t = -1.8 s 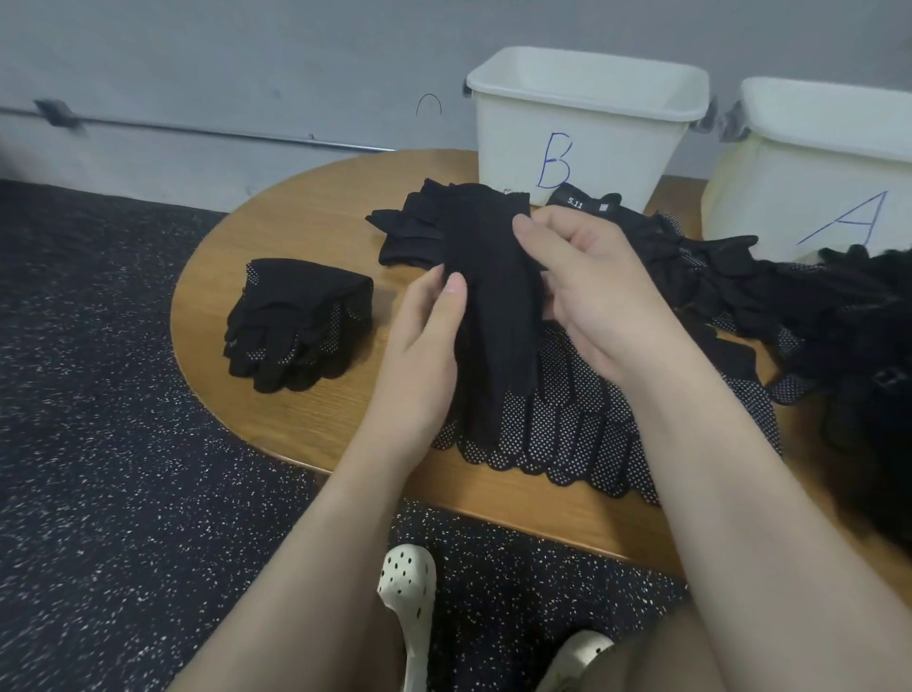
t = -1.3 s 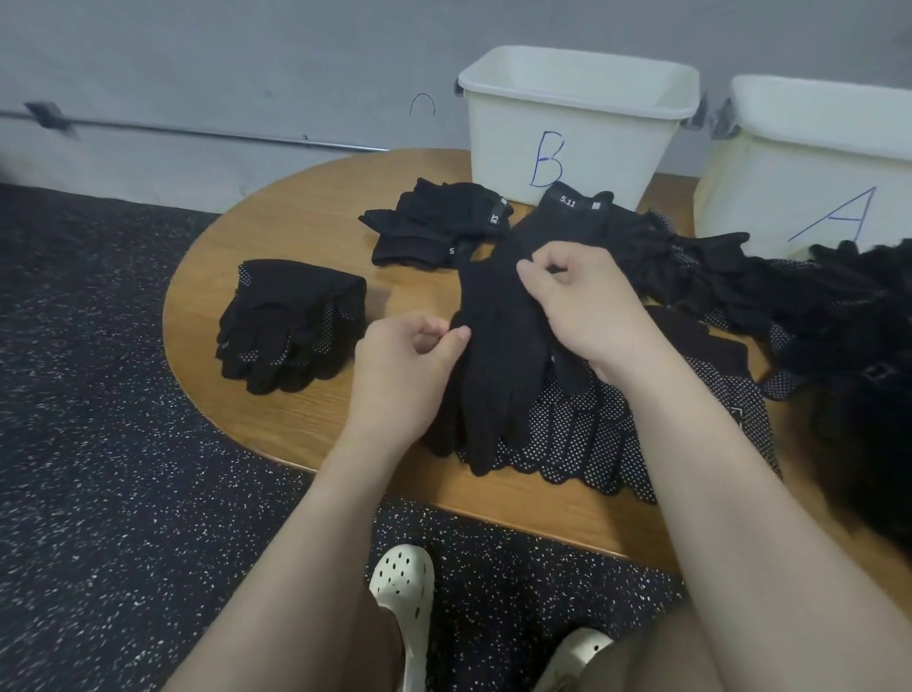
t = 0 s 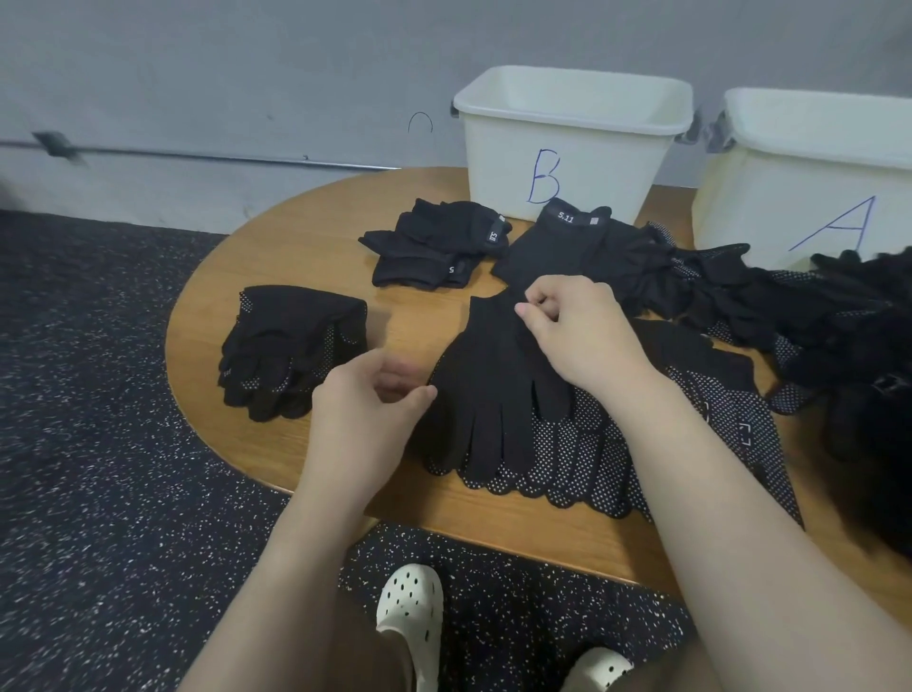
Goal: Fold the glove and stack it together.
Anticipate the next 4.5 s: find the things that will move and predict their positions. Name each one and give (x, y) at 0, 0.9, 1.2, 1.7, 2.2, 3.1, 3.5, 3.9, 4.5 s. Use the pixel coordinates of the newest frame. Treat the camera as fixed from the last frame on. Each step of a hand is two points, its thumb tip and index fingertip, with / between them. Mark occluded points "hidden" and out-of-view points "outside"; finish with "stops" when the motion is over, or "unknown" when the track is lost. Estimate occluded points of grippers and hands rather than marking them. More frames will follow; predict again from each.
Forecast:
black full-finger glove: (496, 380) (491, 381) (507, 377) (498, 385) (474, 394) (522, 389) (513, 391) (510, 389) (509, 383)
left hand: (431, 383)/(418, 369) (422, 384)/(423, 371) (494, 378)/(495, 342) (508, 406)/(493, 343) (458, 438)/(434, 374) (513, 383)/(485, 324) (533, 398)/(487, 323) (520, 394)/(485, 323) (518, 394)/(483, 327)
right hand: (520, 299)/(531, 320) (517, 315)/(523, 317) (523, 315)/(521, 282) (502, 348)/(486, 312) (483, 356)/(482, 314) (569, 364)/(553, 360) (515, 326)/(541, 319) (519, 314)/(526, 305) (504, 310)/(511, 306)

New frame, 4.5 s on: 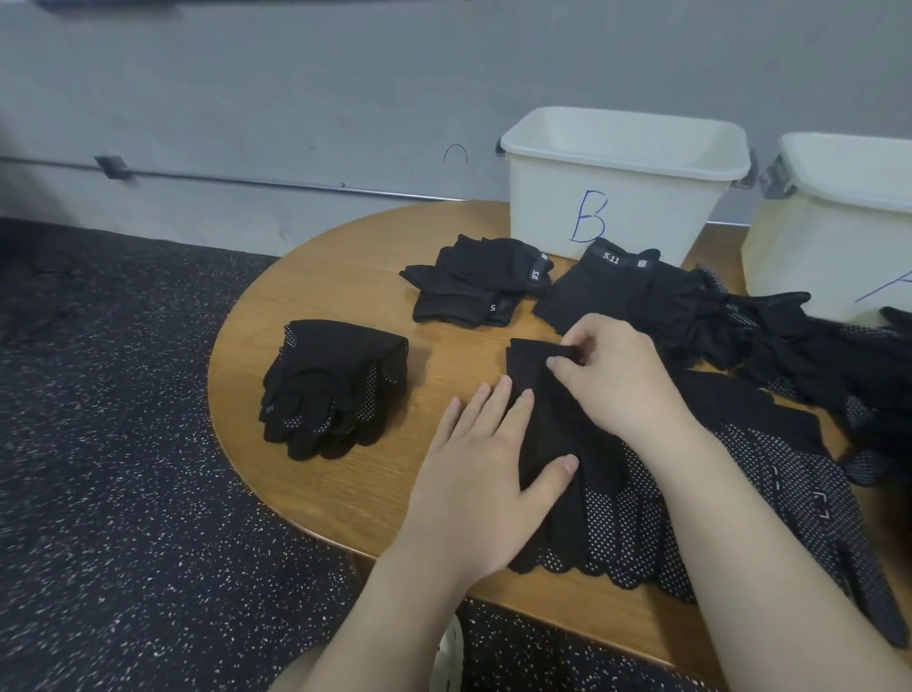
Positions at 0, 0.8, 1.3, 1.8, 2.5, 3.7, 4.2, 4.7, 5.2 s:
black full-finger glove: (556, 432) (523, 461) (505, 478) (526, 479) (524, 482) (549, 487) (535, 493) (457, 396) (347, 336)
left hand: (568, 448)/(530, 372) (480, 474)/(473, 408) (444, 474)/(464, 415) (504, 459)/(518, 408) (506, 466)/(502, 399) (512, 451)/(519, 424) (508, 464)/(495, 456) (419, 419)/(429, 407) (309, 366)/(308, 350)
right hand: (550, 354)/(558, 351) (536, 411)/(519, 398) (521, 508)/(498, 492) (528, 540)/(510, 508) (530, 442)/(516, 409) (565, 472)/(559, 416) (531, 480)/(531, 483) (479, 383)/(465, 368) (370, 324)/(371, 305)

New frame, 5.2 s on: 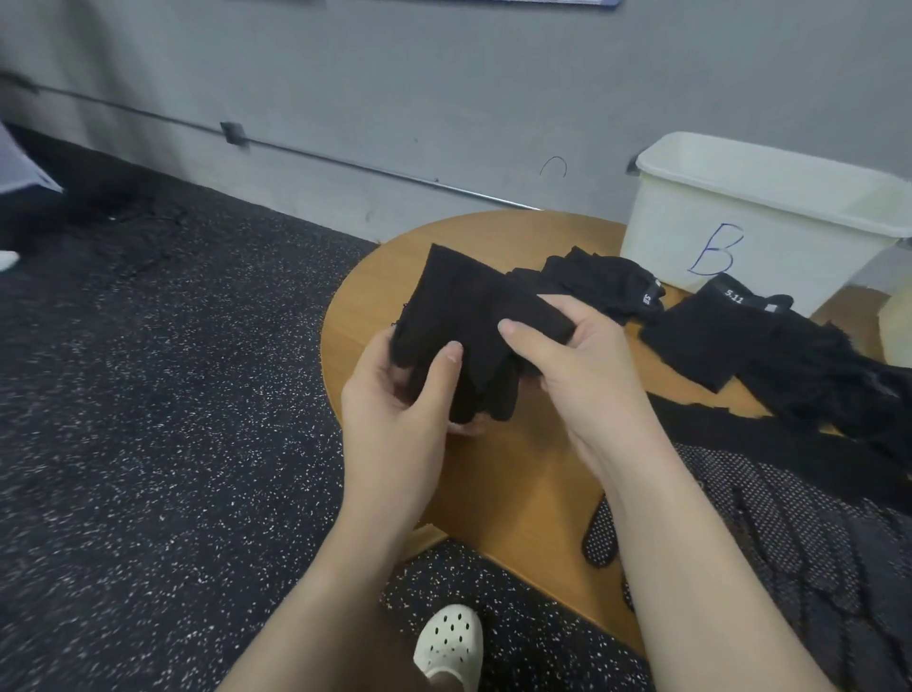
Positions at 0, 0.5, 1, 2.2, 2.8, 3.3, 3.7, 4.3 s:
black full-finger glove: (473, 325) (442, 333) (445, 342) (458, 344) (442, 347) stops
black fingerless 5.11 glove: (604, 280) (604, 280) (604, 280) (604, 280) (595, 278) (621, 216) (740, 192) (816, 375)
black fingerless 5.11 glove: (555, 294) (555, 294) (555, 294) (555, 294) (555, 294) (620, 276) (754, 292) (866, 501)
left hand: (446, 348)/(446, 332) (403, 345)/(410, 363) (403, 351)/(402, 361) (428, 355)/(427, 313) (594, 454)/(602, 408) (602, 458)/(608, 411) (613, 457)/(617, 422) outside/(835, 446)
right hand: (506, 319)/(512, 300) (464, 313)/(470, 306) (473, 319)/(489, 305) (494, 323)/(501, 308) (577, 331)/(579, 310) (674, 157)/(666, 203) (864, 99)/(848, 178) outside/(899, 382)

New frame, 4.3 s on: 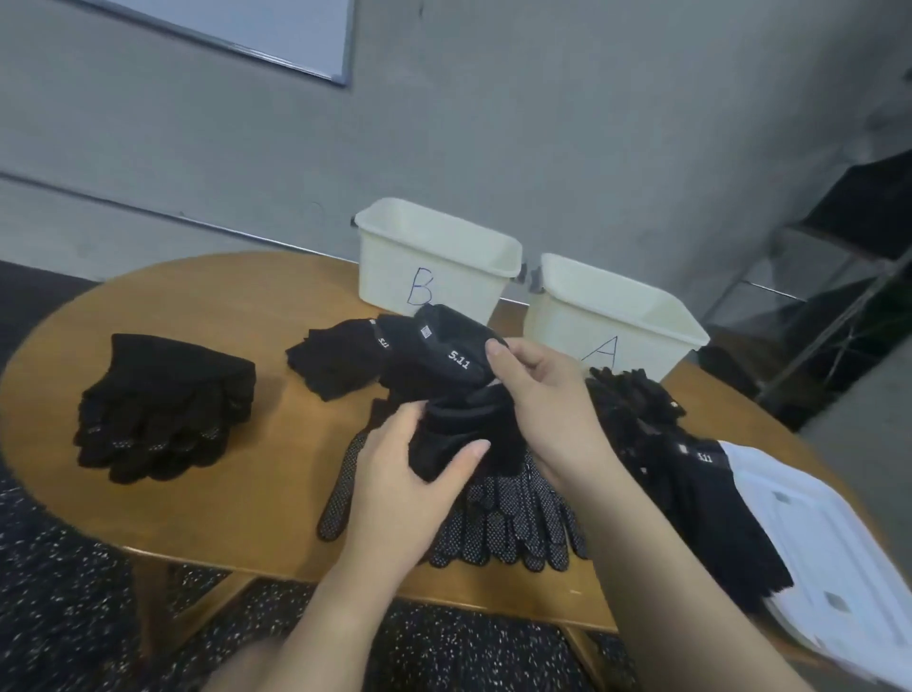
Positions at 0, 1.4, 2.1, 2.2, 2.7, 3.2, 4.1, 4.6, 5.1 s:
black fingerless 5.11 glove: (449, 364) (466, 380) (411, 413) (406, 416) (409, 422) (440, 390) (373, 397) (353, 440) (366, 416)
black fingerless 5.11 glove: (467, 432) (355, 415) (311, 459) (311, 460) (318, 460) (346, 436) (392, 487) stops
left hand: (480, 442)/(452, 404) (333, 406)/(328, 387) (296, 473)/(244, 397) (301, 483)/(262, 416) (300, 514)/(318, 453) (356, 451)/(357, 437) (359, 422)/(355, 397) (320, 427)/(317, 407) (326, 412)/(352, 397)
right hand: (492, 344)/(469, 360) (520, 374)/(497, 378) (439, 403)/(425, 392) (433, 410)/(418, 401) (436, 413)/(420, 406) (471, 384)/(457, 376) (449, 379)/(422, 374) (391, 413)/(379, 399) (384, 422)/(391, 420)

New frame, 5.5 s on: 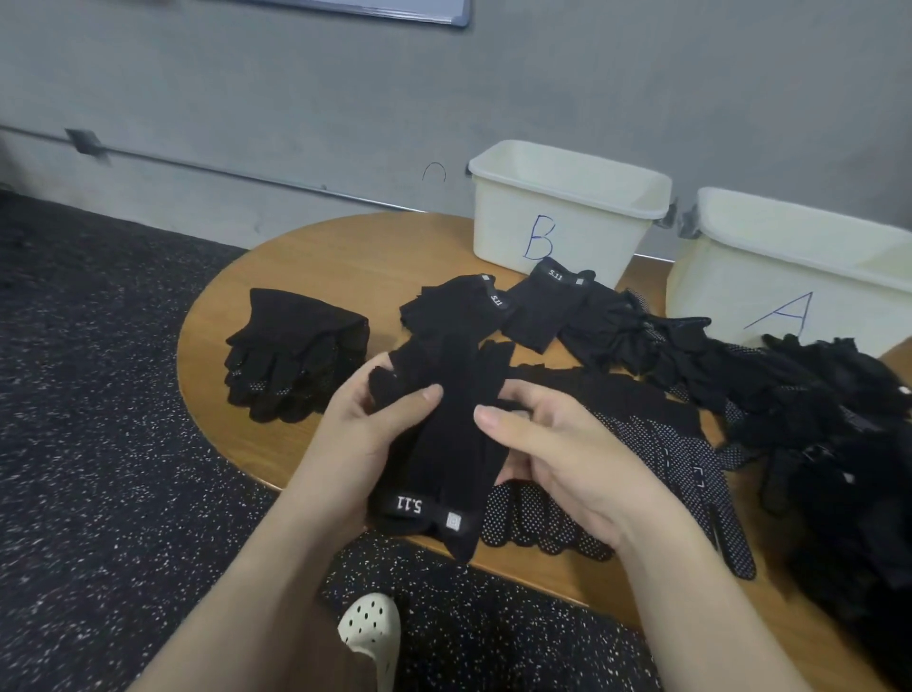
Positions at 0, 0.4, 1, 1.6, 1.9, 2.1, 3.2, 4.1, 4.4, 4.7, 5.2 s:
black fingerless 5.11 glove: (445, 439) (440, 451) (453, 384) (459, 406) (461, 406) (460, 406) (426, 407) (417, 415) (396, 416) (404, 397) (478, 406)
black fingerless 5.11 glove: (481, 462) (481, 462) (481, 462) (481, 462) (481, 462) (481, 462) (388, 460) (380, 459) (360, 454) (362, 439) (447, 457)
left hand: (438, 394)/(438, 376) (442, 400)/(434, 368) (404, 390)/(410, 348) (418, 385)/(438, 361) (418, 399)/(418, 377) (403, 405)/(398, 383) (400, 414)/(404, 385) (430, 420)/(379, 419) (424, 422)/(391, 402) (422, 395)/(378, 356) (452, 382)/(453, 374)
right hand: (467, 414)/(460, 391) (461, 421)/(451, 428) (490, 380)/(483, 370) (495, 400)/(496, 411) (490, 430)/(502, 414) (521, 411)/(543, 380) (419, 427)/(430, 381) (454, 375)/(452, 342) (456, 401)/(381, 377) (457, 366)/(438, 371) (526, 359)/(523, 351)

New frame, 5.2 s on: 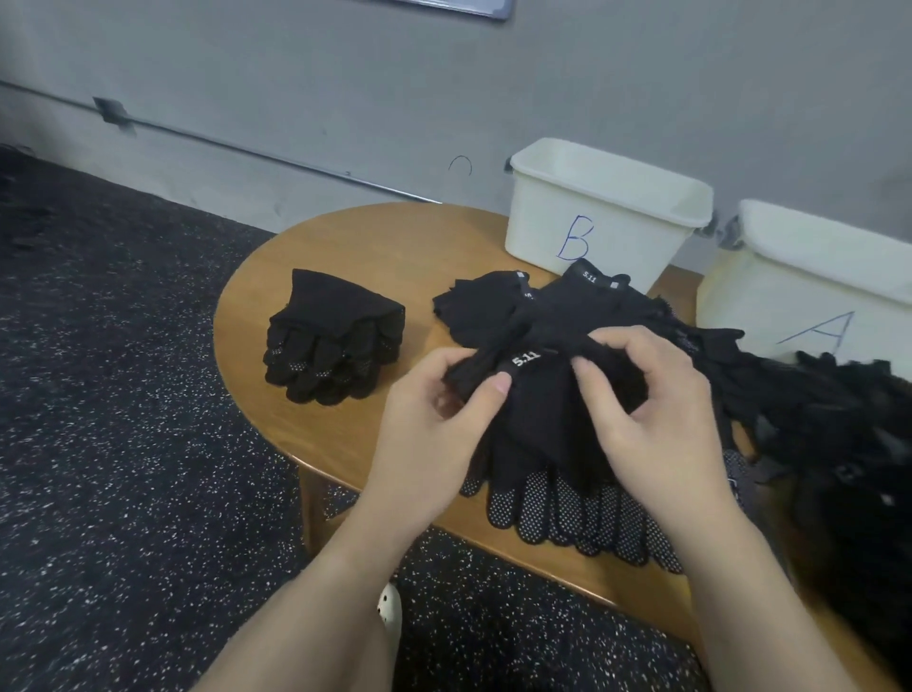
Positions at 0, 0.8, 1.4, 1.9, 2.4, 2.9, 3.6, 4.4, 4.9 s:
black fingerless 5.11 glove: (549, 402) outside outside outside outside outside outside hidden hidden
black fingerless 5.11 glove: (549, 449) (887, 547) outside outside outside outside hidden hidden hidden
black fingerless 5.11 glove: (482, 304) (482, 304) (482, 304) (482, 304) (482, 304) (482, 304) (482, 304) (483, 307) (567, 295)
left hand: (501, 376)/(502, 369) (806, 464)/(801, 427) outside outside outside outside (549, 452)/(553, 400) (530, 453)/(535, 397) (497, 414)/(507, 399)
right hand: (579, 359)/(578, 351) outside/(887, 477) outside outside outside outside (708, 350)/(693, 318) (525, 303)/(534, 317) (623, 250)/(643, 248)

